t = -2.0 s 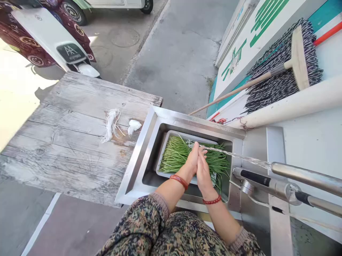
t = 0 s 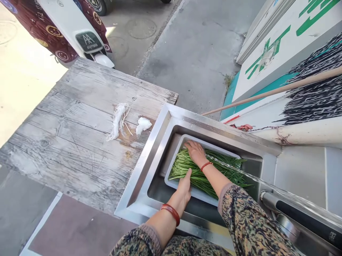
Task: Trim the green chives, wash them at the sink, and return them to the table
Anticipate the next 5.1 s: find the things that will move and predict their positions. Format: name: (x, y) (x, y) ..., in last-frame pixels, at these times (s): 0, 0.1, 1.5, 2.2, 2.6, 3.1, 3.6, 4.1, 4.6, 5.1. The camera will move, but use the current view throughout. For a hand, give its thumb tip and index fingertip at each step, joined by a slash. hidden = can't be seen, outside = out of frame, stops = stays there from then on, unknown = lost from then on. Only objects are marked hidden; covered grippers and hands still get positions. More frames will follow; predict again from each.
bunch of green chives: (202, 169) (202, 168) (207, 173) (205, 171) (208, 177) (209, 176) (209, 176) (209, 176) (208, 176) (208, 172)
white plastic strip with string: (119, 120) (119, 120) (119, 120) (119, 120) (119, 120) (119, 120) (131, 109) (122, 94) stops
small crumpled white wad: (143, 125) (143, 125) (143, 125) (143, 125) (143, 125) (143, 125) (138, 117) (131, 106) stops
right hand: (189, 150)/(184, 145) (188, 148)/(184, 143) (187, 158)/(190, 148) (197, 156)/(193, 155) (195, 162)/(196, 153) (186, 171)/(186, 161) (185, 168)/(185, 159) (188, 157)/(189, 150) (180, 177)/(182, 165) (186, 152)/(191, 145)

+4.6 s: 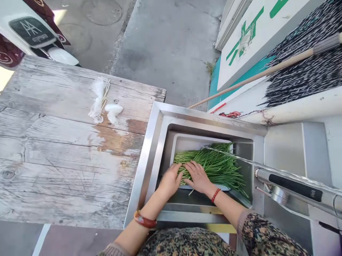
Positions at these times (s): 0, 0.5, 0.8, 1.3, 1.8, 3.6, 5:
bunch of green chives: (207, 166) (207, 163) (205, 162) (207, 163) (207, 163) (200, 159) (201, 158)
left hand: (181, 173)/(184, 165) (183, 175)/(184, 169) (188, 185)/(189, 181) (175, 165)/(173, 158) (173, 161)/(173, 157) unknown
right hand: (183, 175)/(182, 163) (183, 149)/(187, 141) (183, 151)/(185, 144) (179, 172)/(179, 155) (181, 169)/(179, 153) (189, 140)/(186, 139) (197, 148)/(195, 142)

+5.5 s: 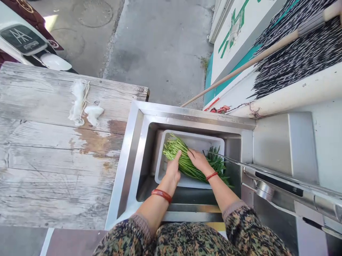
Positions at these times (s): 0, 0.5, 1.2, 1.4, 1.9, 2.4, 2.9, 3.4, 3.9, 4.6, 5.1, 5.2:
bunch of green chives: (189, 161) (189, 156) (177, 151) (174, 149) (170, 148) (176, 145) (175, 145) (178, 147) (177, 146) (175, 150) stops
right hand: (188, 152)/(186, 148) (198, 147)/(199, 140) (186, 149)/(182, 142) (188, 145)/(185, 139) (186, 162)/(188, 152) (205, 154)/(203, 141) (203, 163)/(202, 151) (226, 169)/(221, 160) (206, 165)/(203, 156) (192, 153)/(190, 155) (193, 149)/(191, 148) (192, 160)/(193, 150)

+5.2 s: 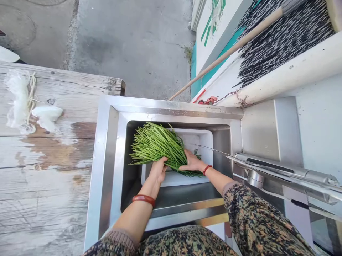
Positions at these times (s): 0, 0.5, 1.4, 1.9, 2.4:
bunch of green chives: (164, 149) (165, 149) (168, 152) (171, 151) (165, 149)
left hand: (167, 159)/(165, 156) (172, 155)/(168, 155) (167, 167)/(160, 165) (167, 162)/(161, 154) (170, 156)/(167, 151)
right hand: (182, 159)/(183, 147) (188, 154)/(187, 146) (183, 137)/(179, 137) (178, 148)/(178, 140) (173, 152)/(172, 144)

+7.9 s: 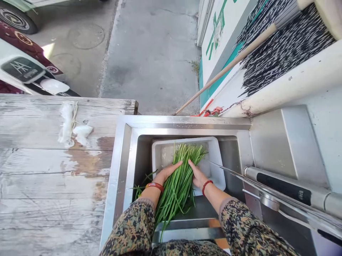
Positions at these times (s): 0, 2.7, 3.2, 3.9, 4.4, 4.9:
bunch of green chives: (178, 182) (207, 253) (176, 171) (174, 170) (176, 163) (176, 162)
right hand: (189, 160)/(187, 161) (226, 253)/(206, 228) (173, 168)/(166, 153) (185, 161)/(183, 157) (203, 169)/(198, 166) (208, 185)/(207, 191)

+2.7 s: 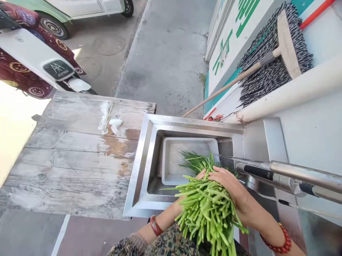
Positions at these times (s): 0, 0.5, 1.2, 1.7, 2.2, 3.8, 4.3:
bunch of green chives: (206, 196) (182, 162) (180, 161) (182, 156) (183, 154) (178, 155) (180, 154)
right hand: (217, 199)/(206, 180) (180, 159)/(175, 147) (189, 156)/(187, 153) (204, 163)/(200, 160) (207, 174)/(206, 178) (197, 147)/(195, 147) (201, 160)/(198, 156)

